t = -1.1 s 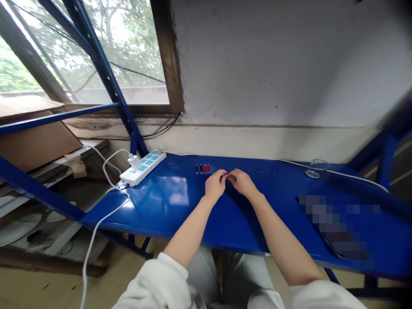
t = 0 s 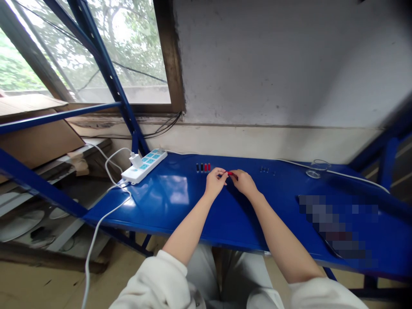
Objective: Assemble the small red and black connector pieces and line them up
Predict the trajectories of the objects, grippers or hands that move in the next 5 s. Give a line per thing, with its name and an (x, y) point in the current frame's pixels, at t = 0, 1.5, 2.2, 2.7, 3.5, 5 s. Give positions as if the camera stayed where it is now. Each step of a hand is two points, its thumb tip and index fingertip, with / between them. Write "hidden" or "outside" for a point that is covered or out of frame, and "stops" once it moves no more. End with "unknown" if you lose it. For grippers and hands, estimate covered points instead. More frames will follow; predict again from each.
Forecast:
red connector sleeve: (230, 174) (214, 167) (214, 166) (214, 166) hidden (231, 171)
left hand: (227, 173)/(225, 172) (207, 169)/(206, 168) (227, 180)/(229, 183) (226, 180)/(227, 183) (219, 172)/(214, 158) (227, 169)/(227, 171)
right hand: (233, 176)/(229, 173) (215, 174)/(216, 172) (233, 175)/(232, 178) (232, 175)/(230, 178) (230, 176)/(228, 179) (236, 166)/(237, 177)

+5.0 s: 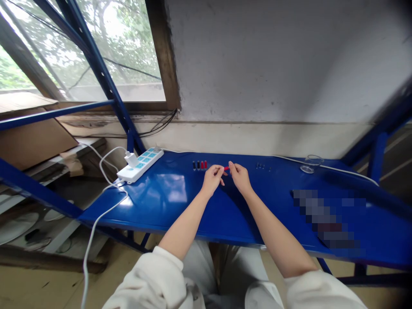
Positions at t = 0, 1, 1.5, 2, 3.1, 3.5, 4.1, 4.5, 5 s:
red connector sleeve: (227, 168) (220, 172) (221, 173) (223, 170) (234, 158) stops
red connector sleeve: (206, 164) (206, 164) (206, 164) (206, 164) (206, 164) (206, 164) (213, 165) (218, 165) (225, 166)
clear plastic connector piece: hidden (219, 163) (222, 164) (227, 166) (237, 156) stops
left hand: (223, 166)/(223, 168) (219, 165)/(221, 168) (220, 167)/(222, 172) (221, 169)/(224, 176) (225, 174)/(227, 179) (225, 174)/(226, 180) (212, 171)/(205, 157) (209, 167)/(211, 163) (221, 167)/(222, 165)
right hand: (231, 163)/(232, 174) (222, 171)/(221, 172) (222, 171)/(221, 172) (221, 174)/(222, 175) (234, 162)/(234, 161) (235, 163)/(235, 163) (235, 165)/(238, 164) (224, 169)/(227, 173) (231, 161)/(231, 173)

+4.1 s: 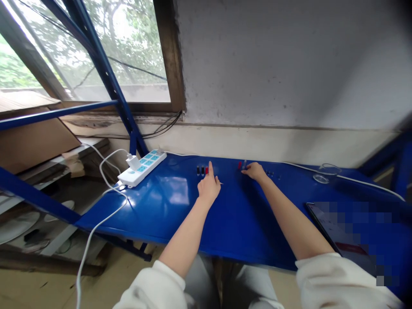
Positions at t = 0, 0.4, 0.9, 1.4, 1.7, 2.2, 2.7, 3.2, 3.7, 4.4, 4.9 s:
red connector sleeve: (218, 171) (224, 173) (232, 174) (229, 173) (228, 176) (227, 179) (241, 173) (239, 168) stops
red connector sleeve: (207, 170) (207, 170) (207, 170) (207, 170) (207, 170) (207, 170) (207, 170) (207, 170) (207, 170) (207, 170) (218, 172)
clear plastic connector piece: hidden hidden hidden hidden (240, 167) (230, 175) (245, 169) stops
left hand: (217, 178)/(210, 162) (214, 174)/(217, 169) (227, 174)/(229, 172) (225, 171)/(226, 175) (224, 171)/(223, 177) (227, 173)/(226, 180) (228, 182)/(229, 179) (231, 184)/(234, 185) (232, 184)/(235, 185) (225, 182)/(226, 177) (212, 176)/(208, 165)
right hand: (241, 171)/(245, 170) (230, 176)/(233, 180) (239, 168)/(238, 181) unknown

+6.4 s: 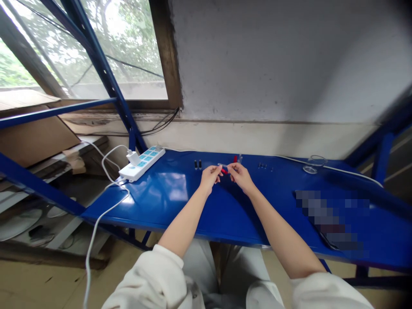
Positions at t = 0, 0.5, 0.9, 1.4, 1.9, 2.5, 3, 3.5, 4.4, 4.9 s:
red connector sleeve: (224, 172) (222, 174) (223, 173) (236, 163) stops
black connector sleeve: (200, 163) (200, 163) (200, 163) (200, 163) (200, 163) (200, 163) (200, 163) (208, 164) (227, 166) (227, 165)
clear plastic connector piece: (221, 166) (224, 167) (227, 171) (240, 162) stops
left hand: (222, 165)/(220, 170) (223, 167)/(222, 173) (221, 167)/(221, 169) (223, 174)/(225, 176) (228, 176)/(230, 177) (227, 176)/(229, 178) (214, 169)/(210, 158) (204, 168)/(199, 156) (223, 167)/(225, 165) (224, 166)/(224, 164)
right hand: (228, 167)/(228, 168) (222, 176)/(223, 176) (224, 176)/(225, 177) (236, 166)/(237, 168) (236, 165)/(236, 167) (240, 167)/(240, 167) (238, 167)/(241, 169) (234, 172)/(238, 174) (234, 163)/(233, 173) (236, 163)/(233, 172)

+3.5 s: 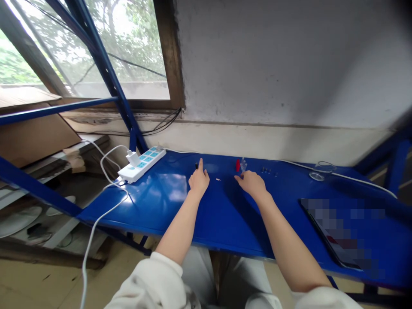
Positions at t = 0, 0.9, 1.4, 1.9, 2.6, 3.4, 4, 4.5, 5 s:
black connector sleeve: (210, 168) (230, 171) (230, 170) (229, 172) (225, 171) (228, 176) (238, 172) stops
clear plastic connector piece: hidden hidden hidden hidden hidden (232, 177) (242, 171) stops
left hand: (205, 171)/(200, 159) (225, 172)/(227, 169) (226, 171)/(227, 168) (226, 171)/(225, 172) (222, 167)/(220, 174) (226, 173)/(226, 171) (226, 178)/(228, 180) (226, 178)/(229, 180) (202, 169)/(188, 161)
right hand: (236, 176)/(241, 179) (237, 167)/(235, 178) stops

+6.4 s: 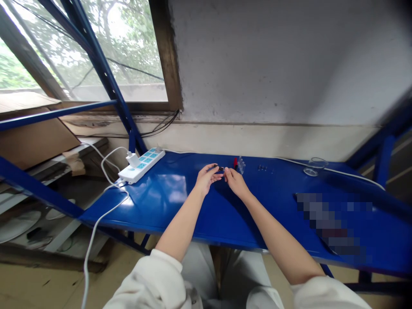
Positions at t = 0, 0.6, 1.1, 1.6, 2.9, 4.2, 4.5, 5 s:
black connector sleeve: (218, 167) (224, 169) (223, 170) (221, 171) (218, 168) (235, 172) stops
clear plastic connector piece: hidden hidden hidden hidden (226, 169) (240, 174) stops
left hand: (219, 167)/(217, 165) (224, 168)/(222, 169) (220, 165)/(217, 176) (219, 166)/(216, 177) (220, 166)/(219, 168) (237, 175)/(235, 176) (237, 176)/(234, 174) (232, 175)/(235, 172)
right hand: (227, 168)/(225, 178) (230, 168)/(230, 174) (229, 170)/(228, 177) (228, 171)/(228, 176) (227, 173)/(225, 170) (241, 177)/(243, 178) stops

